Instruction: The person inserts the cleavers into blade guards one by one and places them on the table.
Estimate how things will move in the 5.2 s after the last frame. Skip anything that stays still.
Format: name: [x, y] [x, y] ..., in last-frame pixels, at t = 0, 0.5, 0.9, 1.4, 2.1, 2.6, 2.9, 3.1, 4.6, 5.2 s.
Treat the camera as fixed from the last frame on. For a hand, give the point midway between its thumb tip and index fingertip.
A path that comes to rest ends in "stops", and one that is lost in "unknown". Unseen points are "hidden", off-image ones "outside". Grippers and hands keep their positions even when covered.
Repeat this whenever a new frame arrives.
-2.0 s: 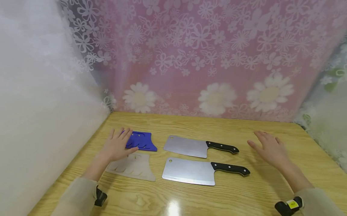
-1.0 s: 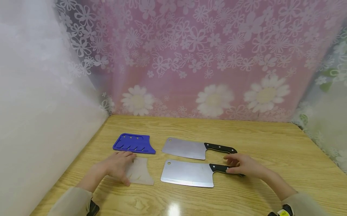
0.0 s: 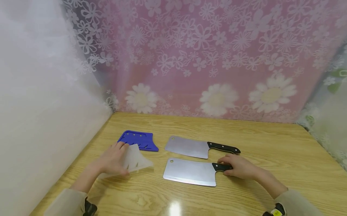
translucent white blade guard: [126, 161] [132, 158] [146, 156] [155, 158] [157, 158] [157, 161] [157, 164] [157, 164] [159, 166] [160, 163]
steel cleaver with black handle: [204, 172] [207, 170] [213, 157] [212, 155] [211, 156] [210, 166] [210, 170] [211, 171] [204, 173] [205, 168]
left hand: [133, 158] [141, 155] [154, 155] [162, 158] [165, 157] [164, 160] [165, 163] [165, 163] [172, 166] [172, 162]
right hand: [223, 168] [224, 166] [231, 158] [229, 156] [229, 155] [227, 162] [226, 164] [226, 165] [222, 170] [221, 164]

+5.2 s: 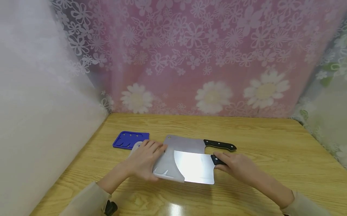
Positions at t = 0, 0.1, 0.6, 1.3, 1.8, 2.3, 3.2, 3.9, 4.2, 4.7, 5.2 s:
translucent white blade guard: [156, 162] [155, 162] [155, 165] [166, 168] [168, 167] [162, 164] [159, 171] stops
steel cleaver with black handle: [201, 166] [201, 165] [200, 168] [183, 168] [184, 167] [177, 164] [175, 170] stops
left hand: [168, 161] [168, 161] [168, 165] [178, 166] [180, 166] [168, 163] [167, 170] [154, 147] [144, 139] [144, 141] [141, 143]
right hand: [216, 161] [217, 160] [216, 163] [201, 163] [202, 162] [202, 159] [201, 167] [220, 151] [227, 143] [221, 144] [218, 144]

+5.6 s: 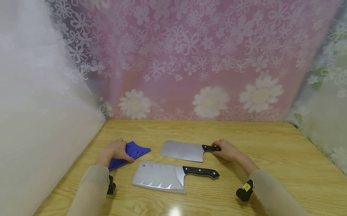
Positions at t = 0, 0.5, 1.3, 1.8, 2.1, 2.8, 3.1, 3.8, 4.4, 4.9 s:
blue blade guard: [127, 155] [119, 151] [144, 157] [150, 158] [150, 159] [150, 160] [150, 159] [149, 159] [150, 164] [153, 166]
steel cleaver with black handle: [196, 151] [196, 152] [204, 151] [207, 151] [206, 151] [205, 151] [204, 150] [202, 158] [203, 165] [206, 166]
left hand: [134, 152] [127, 146] [153, 155] [159, 157] [159, 157] [160, 158] [160, 158] [158, 158] [158, 163] [163, 164]
right hand: [215, 149] [214, 150] [221, 150] [226, 151] [225, 151] [224, 150] [223, 149] [222, 155] [222, 160] [224, 160]

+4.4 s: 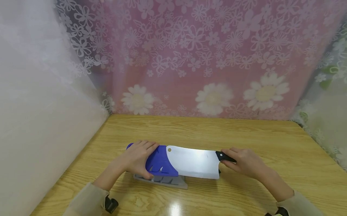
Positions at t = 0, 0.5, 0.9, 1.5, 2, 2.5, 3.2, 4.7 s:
blue blade guard: [152, 160] [155, 162] [154, 166] [153, 167] [154, 169] [153, 170] [156, 167] [175, 166]
steel cleaver with black handle: [205, 162] [208, 163] [212, 169] [210, 174] [208, 174] [206, 177] [202, 175] [191, 165]
left hand: [160, 159] [165, 160] [171, 165] [171, 166] [172, 169] [171, 170] [173, 168] [178, 165]
right hand: [224, 158] [227, 158] [231, 164] [230, 171] [227, 171] [226, 174] [222, 173] [210, 161]

